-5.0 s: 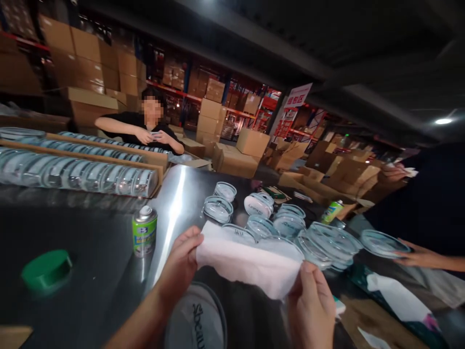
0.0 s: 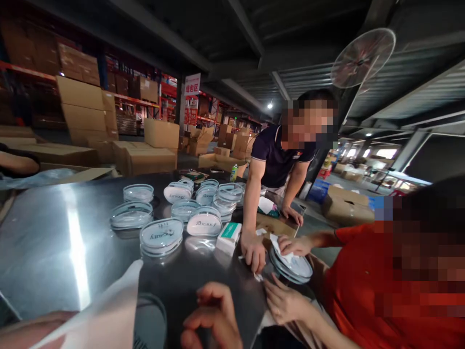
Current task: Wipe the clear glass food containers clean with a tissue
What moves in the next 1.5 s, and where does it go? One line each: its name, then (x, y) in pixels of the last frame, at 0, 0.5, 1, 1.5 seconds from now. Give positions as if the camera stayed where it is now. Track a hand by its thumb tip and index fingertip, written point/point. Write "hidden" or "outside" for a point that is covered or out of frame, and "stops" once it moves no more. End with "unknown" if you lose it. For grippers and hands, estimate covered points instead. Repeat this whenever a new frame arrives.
white tissue: hidden hidden (143, 315) (172, 305)

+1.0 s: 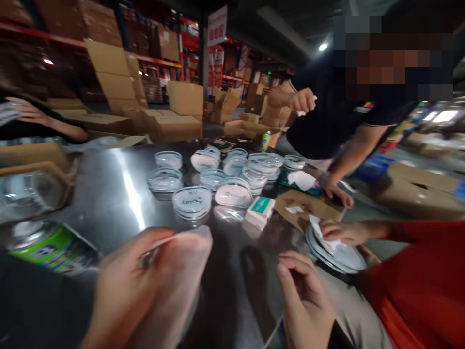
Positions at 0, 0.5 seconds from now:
white tissue: (178, 286) (206, 284)
left hand: (174, 243)/(172, 239) (204, 245)/(211, 255)
right hand: (282, 266)/(283, 265) (214, 254)/(216, 241)

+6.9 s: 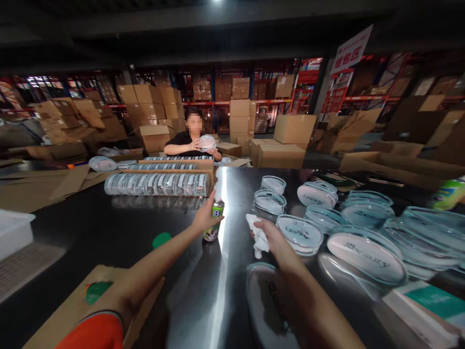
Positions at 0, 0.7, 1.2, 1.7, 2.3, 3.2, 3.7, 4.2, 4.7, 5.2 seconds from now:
white tissue: (258, 234) outside (386, 305) (461, 299) (400, 252) (324, 253) (382, 283) (389, 297) (352, 288) (389, 302)
clear oval container with beauty logo: (266, 301) (276, 309) (315, 274) (347, 273) (318, 246) (302, 239) stops
left hand: (221, 217)/(214, 190) (250, 259)/(243, 244) (278, 243)/(273, 232) (315, 271)/(296, 222) (301, 256)/(280, 215) (291, 251)/(271, 212) (289, 248)/(271, 212) (291, 249)/(270, 212) stops
right hand: (252, 214)/(249, 217) (334, 326)/(337, 311) (384, 281)/(394, 269) (451, 265)/(451, 246) (398, 236)/(396, 221) (321, 252)/(308, 241) (322, 247)/(311, 239) (321, 249)/(307, 237) (313, 250)/(302, 240) (319, 250)/(307, 238)

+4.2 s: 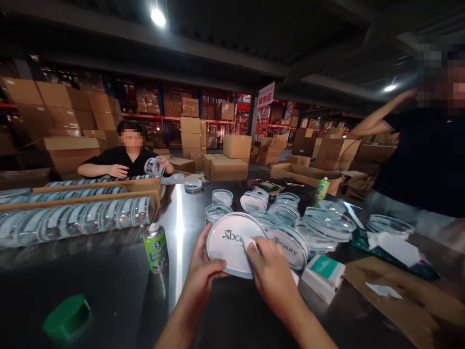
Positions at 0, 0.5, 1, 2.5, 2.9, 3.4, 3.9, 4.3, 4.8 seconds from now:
white tissue: (292, 275) (272, 277) (293, 278) (242, 247) (289, 273) (270, 276) (289, 262) (299, 257) (306, 258)
left hand: (228, 260)/(212, 225) (228, 261)/(213, 226) (229, 261)/(212, 225) (222, 260)/(206, 225) (224, 262)/(206, 225) (224, 262)/(207, 226) (222, 264)/(208, 225) (219, 262)/(208, 224) (218, 264)/(210, 224)
right hand: (252, 251)/(241, 243) (246, 253)/(238, 247) (250, 252)/(242, 244) (244, 247)/(237, 241) (246, 247)/(238, 239) (241, 246)/(234, 242) (251, 244)/(246, 240) (257, 248)/(251, 244) (253, 246)/(248, 242)

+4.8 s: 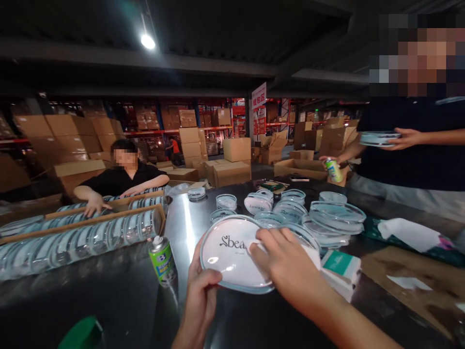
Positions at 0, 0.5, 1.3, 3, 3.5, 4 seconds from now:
white tissue: (311, 257) (257, 238) (280, 254) (231, 245) (217, 265) (224, 251)
clear oval container with beauty logo: (238, 254) (240, 252) (229, 238) (219, 261) (222, 257) (226, 259)
left hand: (221, 273)/(211, 231) (221, 273)/(213, 231) (210, 263)/(199, 232) (200, 260)/(189, 237) (193, 262)/(191, 241) (196, 260)/(196, 241)
right hand: (256, 250)/(250, 246) (263, 249)/(249, 249) (279, 244)/(288, 229) (235, 265)/(224, 254) (227, 274)/(218, 262) (228, 269)/(221, 260)

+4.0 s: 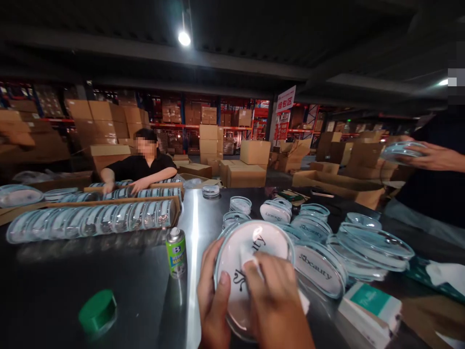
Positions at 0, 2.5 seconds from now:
white tissue: (251, 262) (238, 273)
right hand: (255, 283)/(246, 271) (256, 286)/(240, 280)

